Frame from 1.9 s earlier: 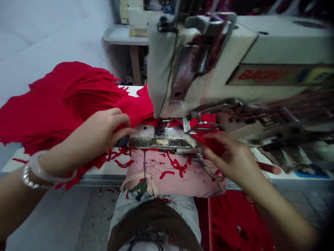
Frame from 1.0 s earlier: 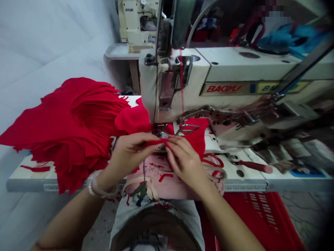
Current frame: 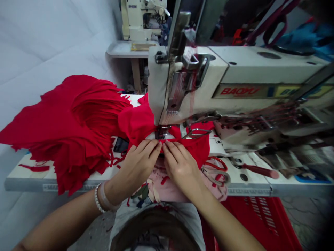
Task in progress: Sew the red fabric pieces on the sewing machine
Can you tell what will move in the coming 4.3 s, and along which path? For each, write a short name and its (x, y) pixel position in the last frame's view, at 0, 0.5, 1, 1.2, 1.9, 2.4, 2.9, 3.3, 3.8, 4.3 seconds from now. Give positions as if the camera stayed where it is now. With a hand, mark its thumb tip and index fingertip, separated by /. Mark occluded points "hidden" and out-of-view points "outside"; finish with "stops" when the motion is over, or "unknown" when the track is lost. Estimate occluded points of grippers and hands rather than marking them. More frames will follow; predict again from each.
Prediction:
red fabric piece: (157, 132) (158, 131) (160, 131) (158, 130) (155, 130) (152, 126) (152, 127) (152, 127) stops
left hand: (154, 154)/(160, 144) (153, 153)/(161, 143) (153, 150)/(159, 141) (152, 148)/(160, 142) (131, 148)/(130, 150) (152, 148)/(155, 147) (154, 153)/(160, 143) (155, 155)/(161, 143) (151, 152)/(159, 142) (152, 149)/(159, 142)
right hand: (167, 156)/(162, 145) (167, 155)/(162, 144) (165, 147)/(160, 138) (167, 145)/(160, 140) (206, 171)/(207, 171) (166, 154)/(163, 146) (169, 151)/(166, 144) (165, 154)/(162, 144) (165, 148)/(161, 140) (166, 145)/(161, 142)

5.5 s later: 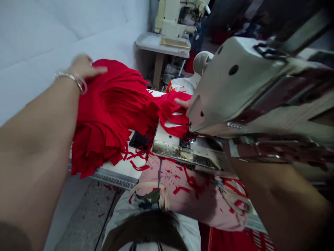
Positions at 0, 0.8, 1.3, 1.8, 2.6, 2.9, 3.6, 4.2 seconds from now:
red fabric piece: (97, 91) (176, 96) (180, 131) (193, 144) (191, 138) (183, 136) stops
left hand: (110, 58)/(109, 69) (167, 90)/(169, 90) (151, 151)/(152, 154) (143, 141)/(140, 126) (189, 156)/(195, 152) (176, 159)/(183, 152) (177, 159)/(185, 150) (177, 155)/(185, 151)

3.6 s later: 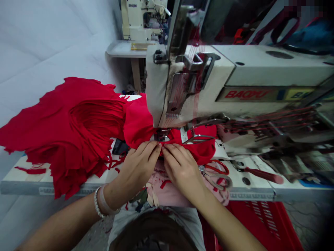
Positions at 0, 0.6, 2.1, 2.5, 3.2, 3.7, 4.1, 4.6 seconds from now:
left hand: (153, 156)/(159, 146) (152, 153)/(160, 146) (92, 127)/(89, 129) (157, 140)/(156, 136) (144, 150)/(151, 144) (154, 154)/(159, 145) (153, 157)/(159, 146) (153, 157)/(160, 146)
right hand: (167, 158)/(161, 149) (165, 151)/(161, 144) (226, 181)/(239, 175) (168, 156)/(167, 147) (179, 154)/(171, 148) (171, 160)/(166, 150) (167, 159)/(159, 150) (166, 160)/(162, 150)

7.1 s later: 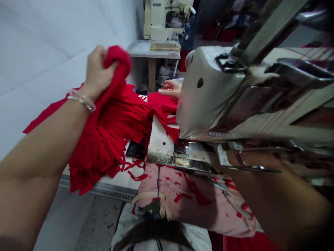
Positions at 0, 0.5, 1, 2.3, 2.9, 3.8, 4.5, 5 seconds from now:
red fabric piece: (112, 77) (146, 118) (166, 142) (183, 151) (176, 141) (175, 140) stops

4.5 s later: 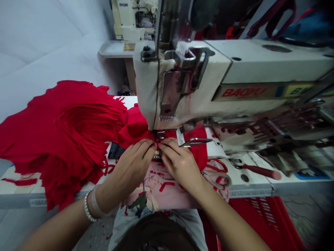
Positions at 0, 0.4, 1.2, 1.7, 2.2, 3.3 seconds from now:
left hand: (148, 156)/(156, 146) (148, 153)/(157, 145) (119, 158)/(120, 155) (155, 152)/(161, 150) (148, 160)/(156, 148) (150, 160)/(157, 147)
right hand: (163, 152)/(157, 146) (165, 152)/(157, 144) (194, 174)/(195, 175) (161, 157)/(157, 152) (166, 161)/(161, 150) (165, 160)/(160, 150)

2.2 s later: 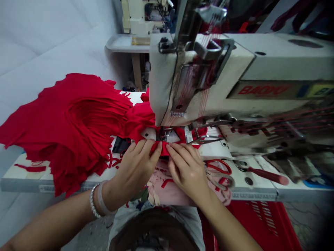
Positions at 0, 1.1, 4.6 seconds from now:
red fabric piece: (47, 108) (47, 108) (146, 128)
left hand: (153, 155)/(160, 145) (155, 155)/(162, 144) (142, 133)/(131, 132)

